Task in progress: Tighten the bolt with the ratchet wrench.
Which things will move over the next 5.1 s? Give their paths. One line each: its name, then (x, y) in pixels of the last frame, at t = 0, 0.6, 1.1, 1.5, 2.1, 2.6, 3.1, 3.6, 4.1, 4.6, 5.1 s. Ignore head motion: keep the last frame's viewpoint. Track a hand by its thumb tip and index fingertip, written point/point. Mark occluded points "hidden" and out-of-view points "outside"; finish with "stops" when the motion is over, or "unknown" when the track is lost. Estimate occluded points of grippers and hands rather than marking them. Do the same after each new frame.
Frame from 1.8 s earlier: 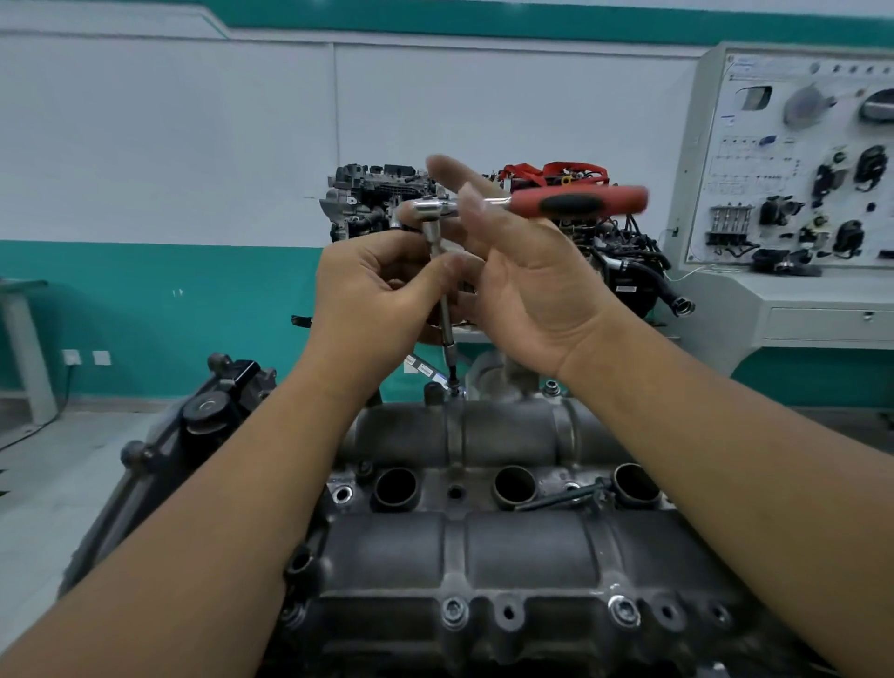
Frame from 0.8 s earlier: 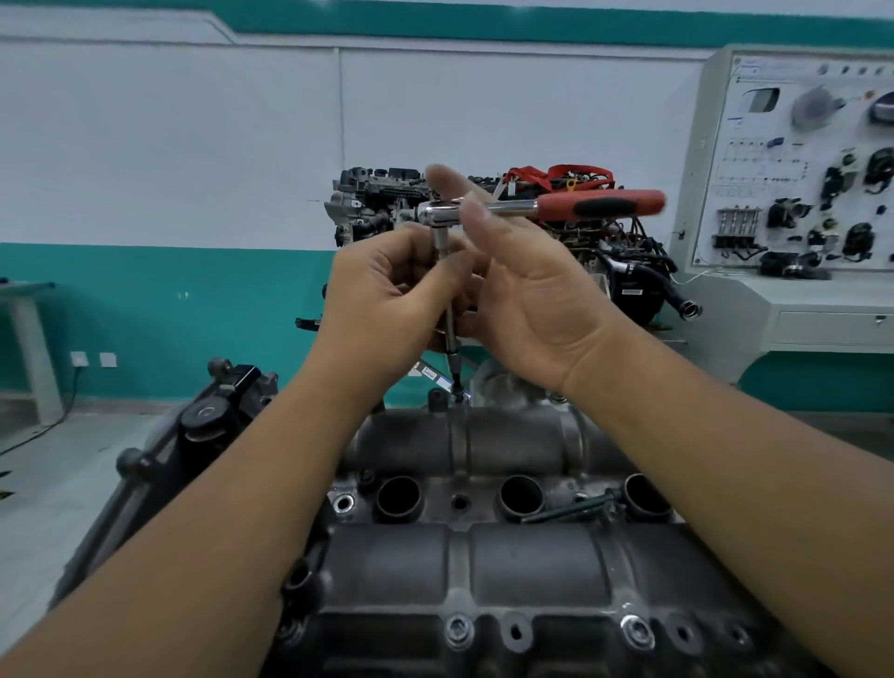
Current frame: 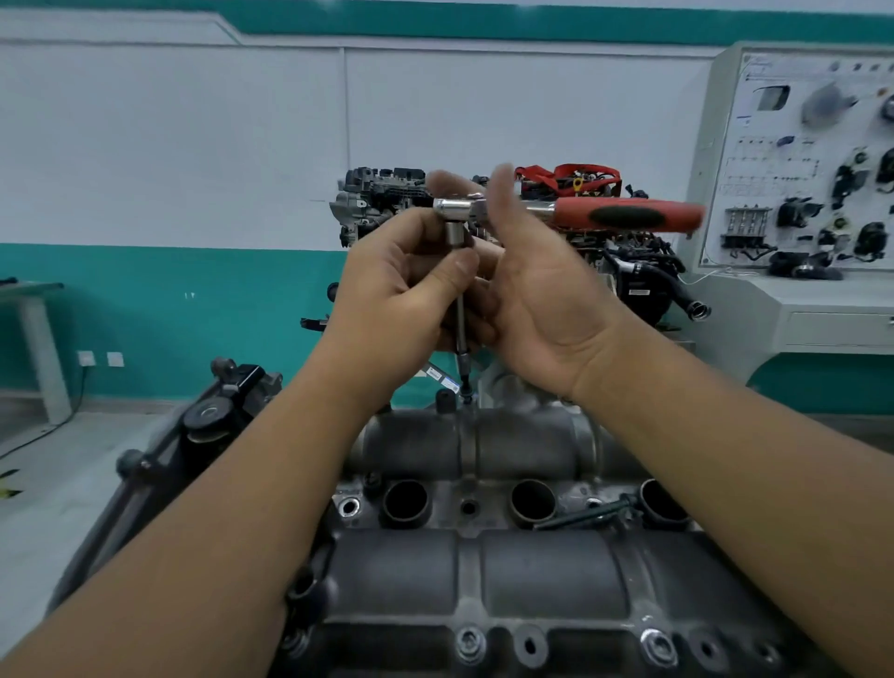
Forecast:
left hand: (468, 260)/(477, 254) (473, 254)/(482, 267) (478, 270)/(486, 265) (475, 271)/(470, 276) (465, 262)/(482, 278) (465, 261)/(474, 264) (472, 269)/(486, 271) (479, 262)/(493, 276) (479, 266)/(497, 274) (479, 262)/(476, 284) (471, 258)/(485, 265)
right hand: (493, 167)/(424, 196) (465, 193)/(432, 196) (478, 183)/(425, 212) (493, 187)/(447, 200) (487, 179)/(453, 205) (480, 185)/(449, 189) (511, 156)/(439, 183) (469, 195)/(433, 178) (517, 157)/(442, 181) (478, 194)/(445, 170) (473, 178)/(424, 189)

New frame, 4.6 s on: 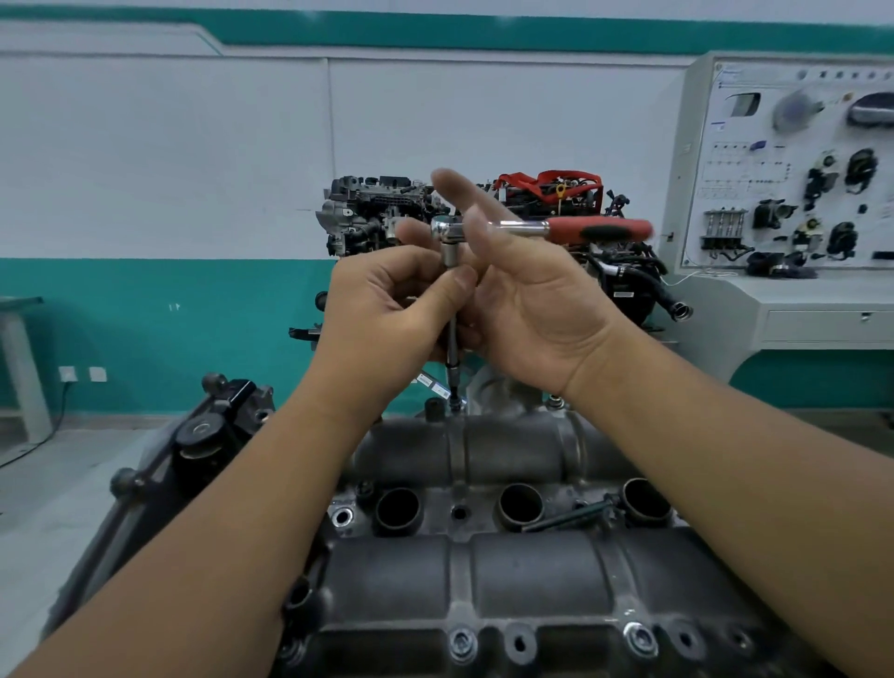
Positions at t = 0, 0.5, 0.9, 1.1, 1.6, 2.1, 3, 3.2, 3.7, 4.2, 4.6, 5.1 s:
red-handled ratchet wrench with extension: (503, 228) (491, 227) (484, 222) (480, 235) (468, 222) (477, 226) (489, 264) (477, 238) (474, 262) (486, 230) (476, 230) (467, 277)
left hand: (463, 274)/(461, 296) (455, 271)/(469, 277) (459, 273)/(476, 277) (456, 263)/(467, 276) (454, 273)/(461, 295) (453, 278)/(466, 282) (459, 282)/(465, 299) (462, 281)/(467, 297) (461, 286)/(463, 303) (465, 290)/(465, 309) stops
right hand: (459, 211)/(428, 188) (455, 196)/(408, 207) (463, 197)/(413, 220) (453, 237)/(420, 210) (461, 203)/(480, 206) (490, 244)/(473, 244) (468, 308)/(492, 275) (493, 261)/(514, 235) (459, 310)/(493, 295) (493, 262)/(497, 241) (484, 251)/(500, 233) (445, 293)/(472, 277)

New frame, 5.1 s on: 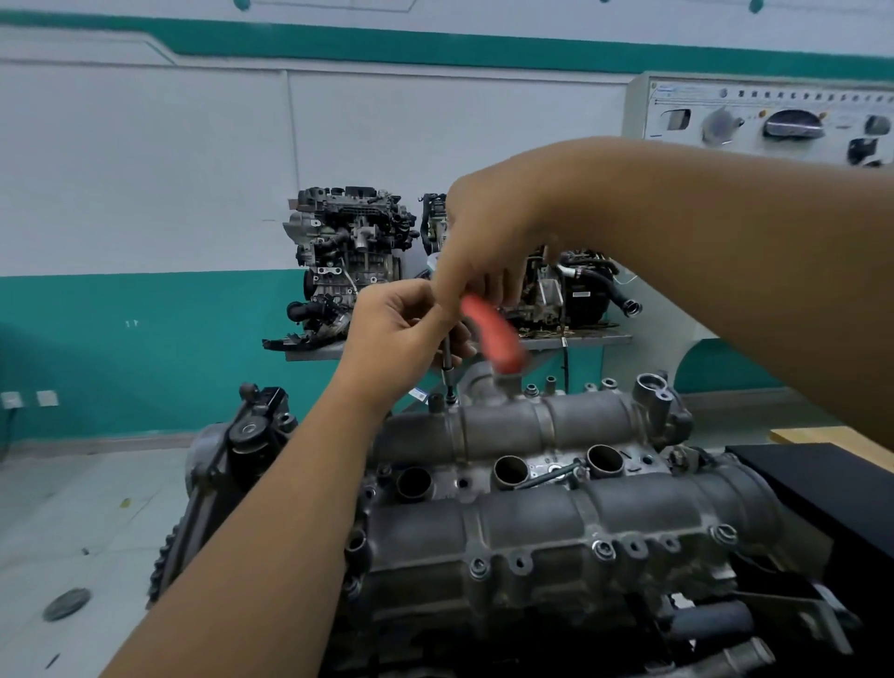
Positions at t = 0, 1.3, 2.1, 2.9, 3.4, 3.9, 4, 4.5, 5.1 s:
red-handled ratchet wrench with extension: (461, 294) (483, 262) (481, 281) (474, 263) (464, 267) (446, 280) (445, 280) (456, 284) (470, 280)
left hand: (454, 299)/(457, 320) (458, 300)/(455, 322) (459, 302)/(459, 317) (460, 302)/(463, 317) (474, 390)/(449, 385) (455, 383)/(446, 382) (455, 384)/(446, 379) (450, 390)/(430, 394) (455, 394)/(441, 400)
right hand: (447, 308)/(467, 295) (459, 297)/(476, 284) (471, 314)/(482, 303) (480, 285)/(470, 287) (400, 251)/(445, 291) (414, 274)/(445, 283) (406, 292)/(442, 289) (404, 305)/(455, 288) (423, 280)/(468, 280)

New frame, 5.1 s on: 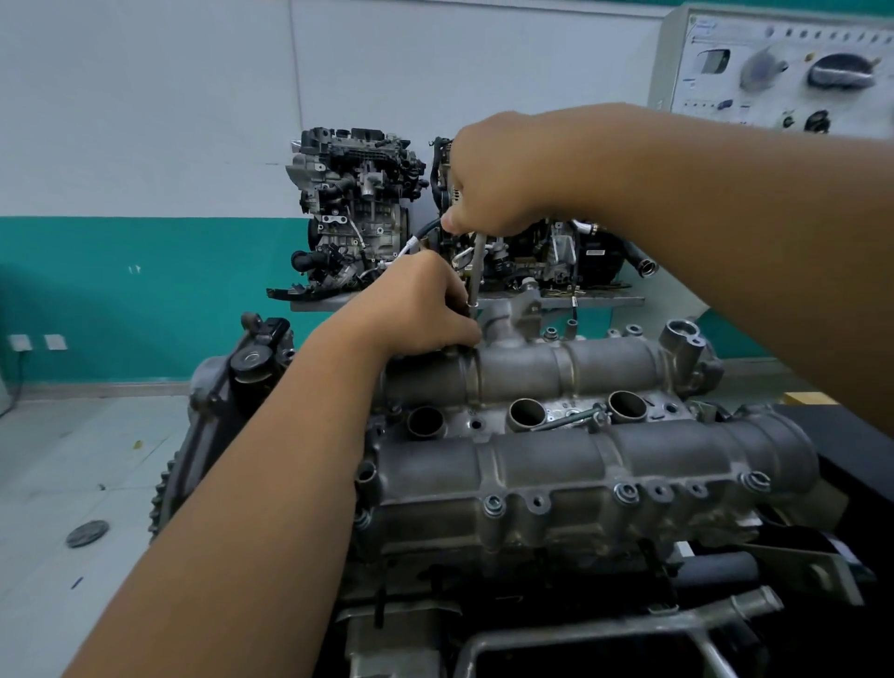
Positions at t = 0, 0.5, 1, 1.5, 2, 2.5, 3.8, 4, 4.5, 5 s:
red-handled ratchet wrench with extension: (492, 210) (488, 194) (486, 193) (480, 209) (595, 189) (632, 221) (685, 237) (693, 238) (586, 248) (542, 216)
left hand: (469, 336)/(454, 340) (491, 283)/(473, 263) (485, 331)/(471, 306) (488, 338)/(469, 316) (494, 344)/(456, 322) (478, 412)/(491, 429) (585, 394)/(581, 405) (442, 286)/(450, 288) (374, 322)/(370, 319) (369, 326)/(371, 317)
right hand: (439, 208)/(490, 209) (392, 184)/(447, 216) (376, 217)/(449, 218) (433, 200)/(450, 211) (536, 160)/(558, 176) (590, 176)/(621, 176) (654, 196)/(693, 207) (661, 190)/(701, 203) (556, 211)/(588, 225) (496, 188)/(517, 192)

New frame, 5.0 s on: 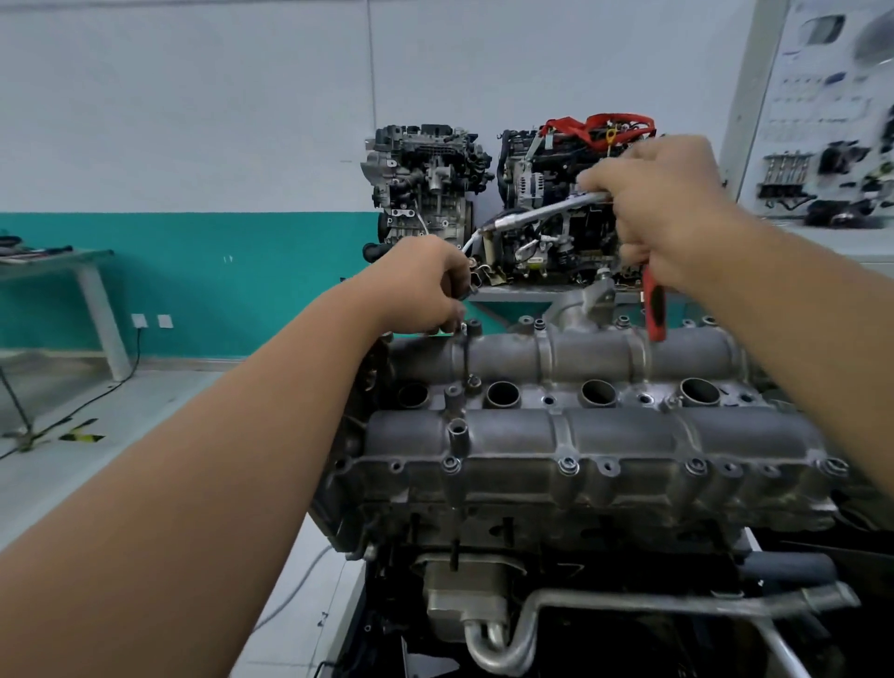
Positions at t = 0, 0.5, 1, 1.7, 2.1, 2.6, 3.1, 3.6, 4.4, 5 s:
red-handled ratchet wrench with extension: (622, 210) (519, 196) (494, 195) (495, 180) (504, 203) (458, 175) (469, 183) stops
left hand: (453, 310)/(457, 301) (459, 301)/(460, 277) (457, 307)/(446, 300) (463, 266)/(464, 270) (472, 274)/(470, 279) (472, 261)/(462, 278) (471, 264)/(454, 285) (471, 270)/(462, 280) (466, 270)/(462, 280) (465, 239)/(453, 253)
right hand: (578, 184)/(599, 188) (496, 200)/(510, 200) (464, 212)/(484, 203) (478, 214)/(450, 199) (492, 225)/(492, 203) (453, 185)/(476, 177) (465, 218)/(485, 205) (472, 190)/(478, 185) (495, 212)/(493, 206) (458, 205)/(485, 203)

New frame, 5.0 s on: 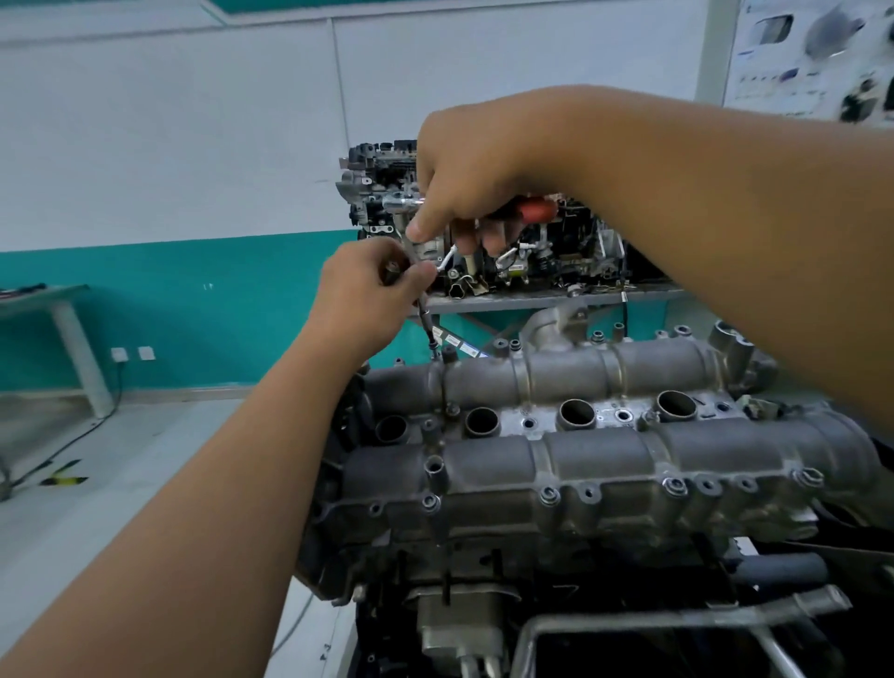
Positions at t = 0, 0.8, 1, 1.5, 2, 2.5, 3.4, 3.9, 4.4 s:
red-handled ratchet wrench with extension: (433, 207) (443, 215) (441, 213) (412, 209) (420, 223) (416, 207) (425, 219) (413, 215) (410, 214)
right hand: (423, 235)/(450, 231) (427, 255)/(427, 225) (415, 255)/(442, 232) (436, 210)/(447, 198) (435, 264)/(438, 241) (424, 231)/(438, 217) (417, 239)/(428, 225) (430, 198)/(432, 194) (442, 217)/(438, 206)

